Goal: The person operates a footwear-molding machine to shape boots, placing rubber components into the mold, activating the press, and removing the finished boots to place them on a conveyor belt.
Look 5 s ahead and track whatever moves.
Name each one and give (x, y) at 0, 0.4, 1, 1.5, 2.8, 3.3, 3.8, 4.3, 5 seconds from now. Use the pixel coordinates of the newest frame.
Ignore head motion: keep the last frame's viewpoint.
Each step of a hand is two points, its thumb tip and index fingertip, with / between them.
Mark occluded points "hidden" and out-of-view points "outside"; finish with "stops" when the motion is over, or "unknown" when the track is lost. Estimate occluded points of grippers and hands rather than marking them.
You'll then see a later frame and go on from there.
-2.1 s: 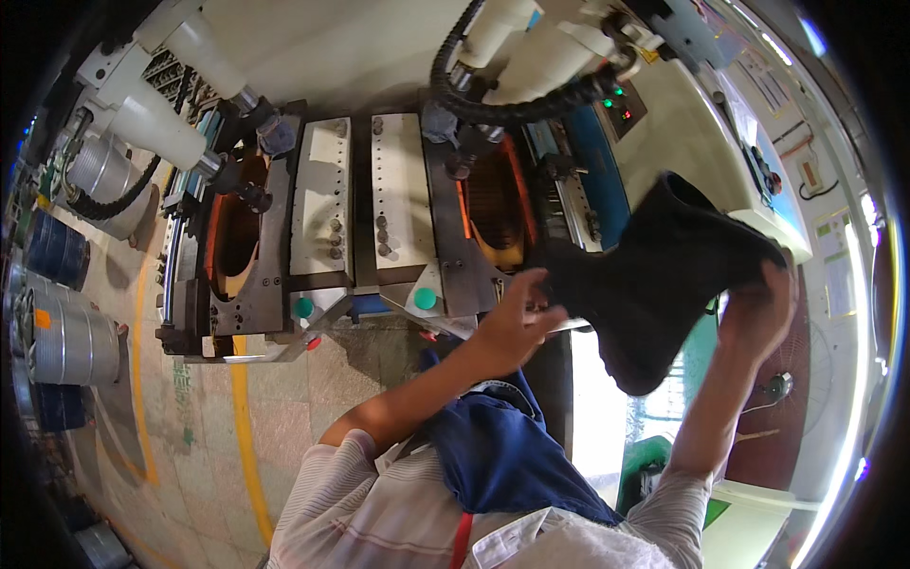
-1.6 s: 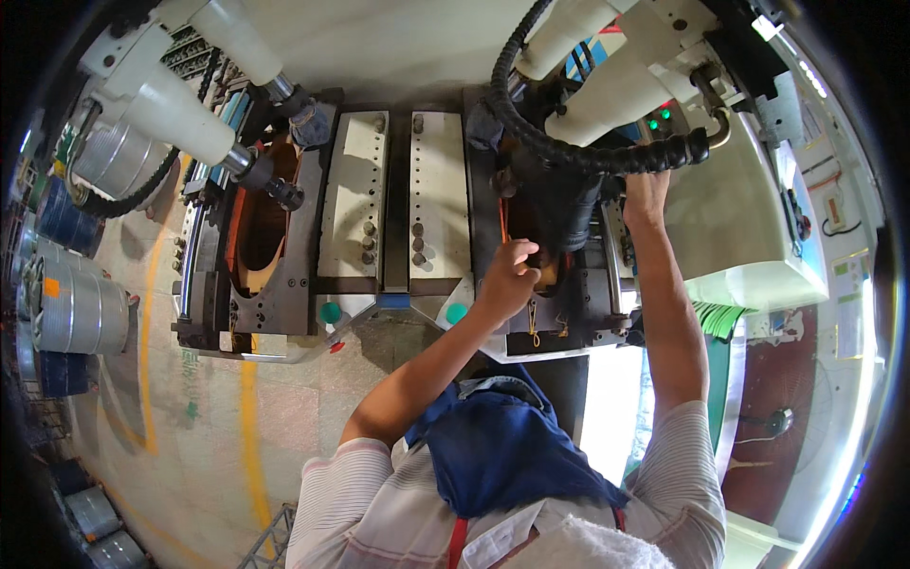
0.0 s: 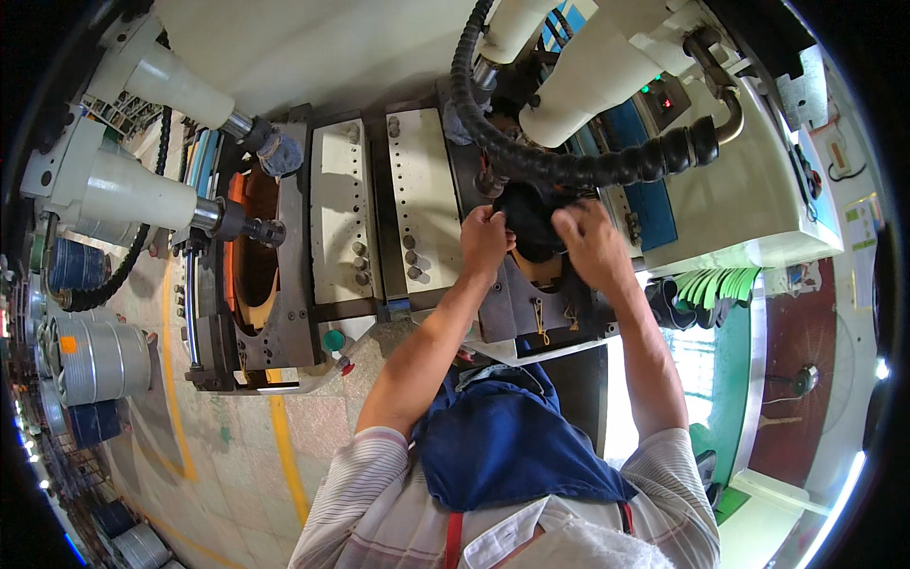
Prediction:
black boot: (530, 218) (515, 205) (527, 206) (529, 213) (560, 175) stops
black boot: (667, 303) (667, 303) (667, 303) (667, 303) (665, 329) (679, 349) (679, 445) (219, 558) (175, 310)
left hand: (500, 211)/(504, 217) (463, 165)/(466, 178) (481, 184)/(484, 190) (478, 190)/(479, 204) (449, 397)/(448, 397) (368, 489)/(369, 493) (531, 509)/(541, 474) (387, 507)/(287, 454) (200, 270)/(193, 245)
right hand: (561, 216)/(567, 212) (543, 191)/(541, 181) (570, 194)/(579, 193) (554, 180)/(551, 171) (655, 338)/(648, 351) (679, 348)/(677, 351) (734, 401)/(741, 373) (261, 550)/(307, 545) (228, 277)/(234, 267)

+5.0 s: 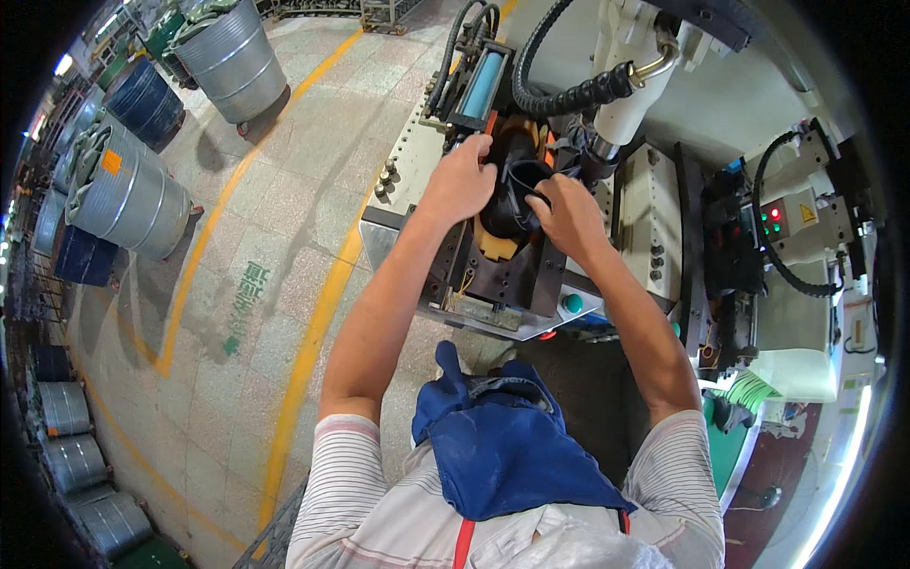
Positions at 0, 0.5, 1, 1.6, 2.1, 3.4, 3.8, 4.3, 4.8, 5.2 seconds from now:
black boot: (515, 185) (532, 183) (538, 190) (541, 185) (534, 183) (746, 427) hidden hidden hidden hidden
black boot: (724, 412) (724, 412) (724, 412) (724, 412) (724, 412) (724, 412) (724, 412) (717, 409) (718, 448) (701, 451)
left hand: (498, 167)/(490, 139) (509, 162)/(515, 144) (544, 151)/(535, 144) (540, 140)/(529, 132) (486, 140)/(477, 123) (680, 487)/(679, 485) (687, 421)/(686, 416) (695, 395)/(690, 394) (715, 453)/(710, 457) (719, 431)/(714, 437)
right hand: (533, 195)/(542, 191) (524, 238)/(536, 213) (547, 223)/(554, 222) (575, 264)/(582, 264) (563, 332)/(565, 333) (619, 496)/(617, 495) (579, 530)/(576, 530) (561, 533)/(560, 532) (598, 523)/(594, 522) (611, 537)/(609, 537)

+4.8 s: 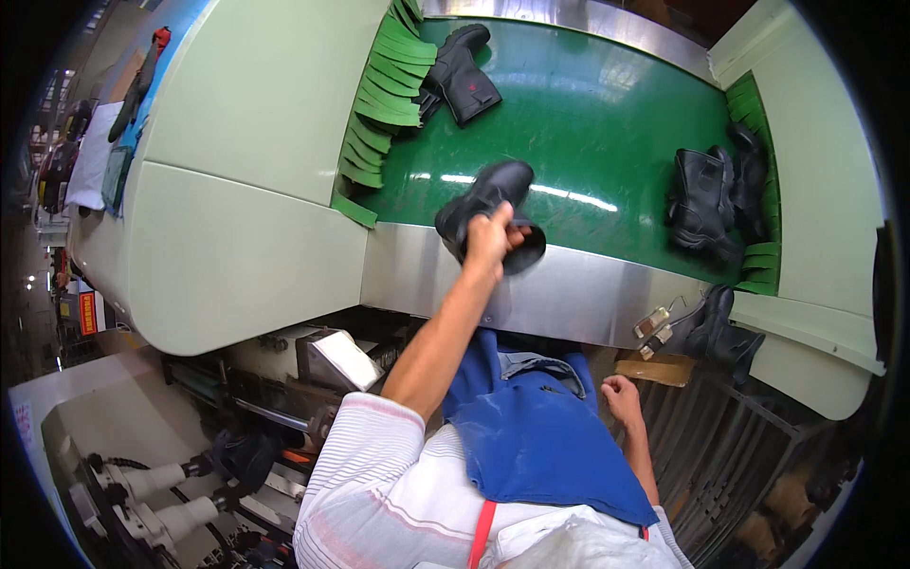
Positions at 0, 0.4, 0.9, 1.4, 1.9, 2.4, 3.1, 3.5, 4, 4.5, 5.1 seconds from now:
black boot: (488, 213) (494, 254) (414, 281) (409, 290) stops
black boot: (427, 102) (427, 102) (427, 102) (427, 102) (425, 107) (450, 129) (537, 294) (528, 292) (566, 294) (565, 297) (572, 289)
black boot: (462, 75) (462, 75) (462, 75) (462, 75) (462, 75) (462, 75) (462, 75) (462, 75) (462, 75) (469, 72) (481, 210)
left hand: (503, 202)/(511, 214) (453, 230)/(463, 243) (402, 292)/(421, 298) (441, 134)/(429, 117) (416, 118)/(411, 124) (435, 124)/(423, 145) (508, 329)/(486, 311) (508, 267)/(498, 269) (498, 163)/(496, 151) (487, 95)/(480, 94) (454, 202)/(443, 217)
right hand: (605, 386)/(605, 384) (634, 364)/(636, 358) (625, 367)/(625, 364) (633, 389)/(631, 390) (586, 463)/(582, 465) (621, 353)/(621, 349) (577, 366)/(571, 341) (575, 330)/(571, 321) (618, 327)/(620, 320) (590, 360)/(596, 345) (611, 317)/(606, 336)

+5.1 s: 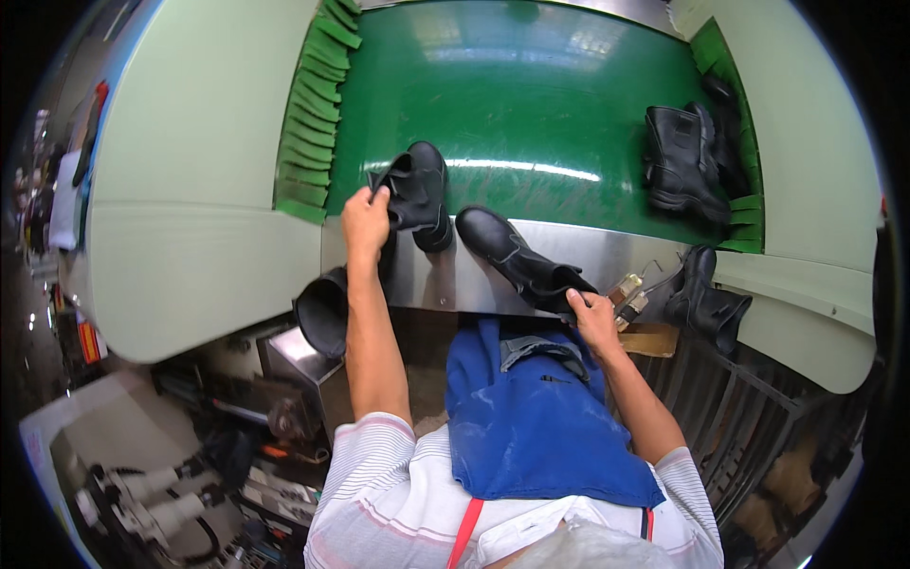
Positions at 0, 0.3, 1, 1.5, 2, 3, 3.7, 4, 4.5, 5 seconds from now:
black boot: (230, 452) (230, 452) (230, 452) (230, 452) (230, 452) (251, 426) (222, 521) (340, 509) (533, 63) (590, 102)
black boot: hidden hidden hidden hidden outside (300, 563) (311, 557) outside outside (384, 535)
black boot: (526, 263) (519, 266) (503, 293) (501, 290) (489, 276) hidden hidden hidden (458, 267) (458, 267)
black boot: (418, 192) (419, 245) (431, 267) (421, 267) (416, 275) stops
left hand: (387, 188)/(379, 204) (410, 272)/(398, 283) (419, 288)/(414, 307) (393, 290)/(389, 307) (418, 410)/(413, 408) (301, 537)/(292, 541) outside outside outside outside
right hand: (569, 291)/(568, 311) (552, 306)/(556, 320) (455, 273)/(465, 257) (484, 293)/(471, 281) (495, 228)/(477, 224) (244, 432)/(233, 417) (172, 524)/(173, 511) outside/(148, 544) (559, 38)/(571, 56) (508, 281)/(482, 276)

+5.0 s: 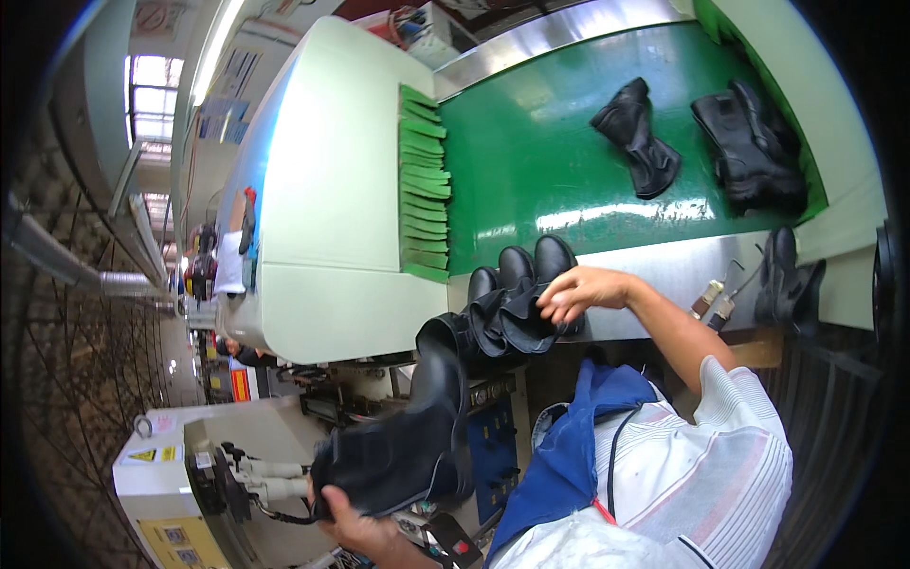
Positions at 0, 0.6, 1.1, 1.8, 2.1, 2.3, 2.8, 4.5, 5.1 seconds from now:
black boot: (405, 448) (668, 173) (674, 185) stops
black boot: (543, 296) (543, 296) (543, 296) (510, 294) (409, 332) (355, 394) (354, 446) (368, 452) (359, 476)
left hand: (324, 492)/(319, 469) (441, 393)/(442, 386) (512, 404)/(511, 395) (517, 481)/(521, 480) (584, 494)/(588, 498) (583, 507)/(586, 509) (577, 525)/(580, 525) (383, 466)/(375, 467) (372, 471)/(358, 464)
right hand: (555, 295)/(544, 297) (675, 185)/(685, 186) (553, 339)/(544, 311) (451, 282)/(462, 278) (275, 324)/(271, 300) (232, 408)/(235, 390) (302, 443)/(304, 440) (349, 438)/(349, 432) (359, 476)/(350, 476)

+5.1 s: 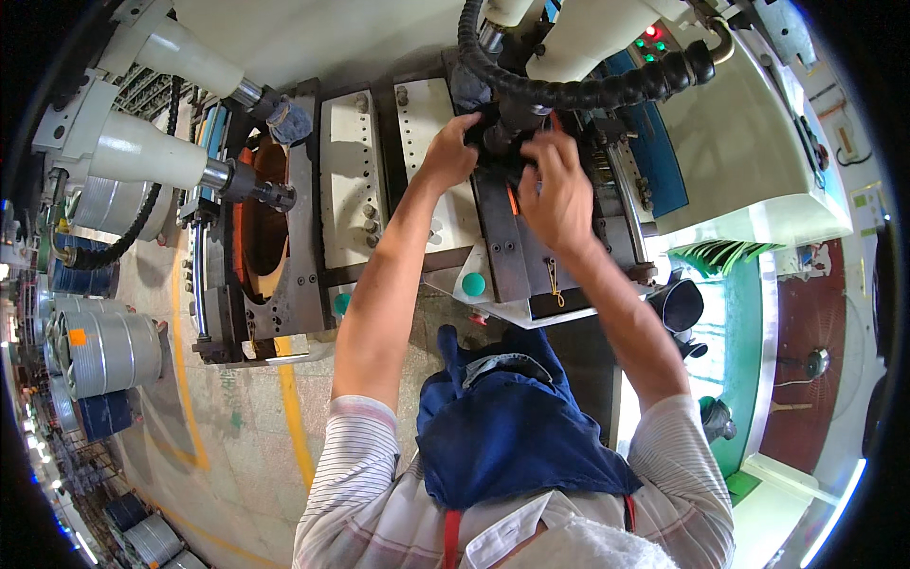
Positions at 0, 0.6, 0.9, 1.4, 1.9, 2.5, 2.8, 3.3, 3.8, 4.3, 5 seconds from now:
black boot: (505, 149) (579, 145) stops
black boot: (688, 350) (688, 350) (688, 350) (672, 363) (677, 349) (568, 389) (300, 325) (252, 194) (251, 205) (271, 211) (290, 212)
left hand: (464, 142)/(474, 114) (491, 177)/(490, 132) (435, 389)/(438, 369) (388, 454)/(382, 443) (401, 437)/(394, 428) (491, 533)/(474, 482) (364, 423)/(260, 379) (210, 253)/(197, 234) (214, 199)/(197, 170) (224, 216)/(241, 191) (282, 179)/(290, 159)
right hand: (533, 169)/(531, 149) (576, 345)/(576, 338) (655, 387)/(672, 374) (687, 377)/(696, 374) (703, 352)/(699, 364) (660, 416)/(668, 386) (241, 365)/(273, 367) (245, 190)/(267, 192) (258, 269)/(260, 262) (276, 240)/(286, 239) (324, 193)/(321, 190)

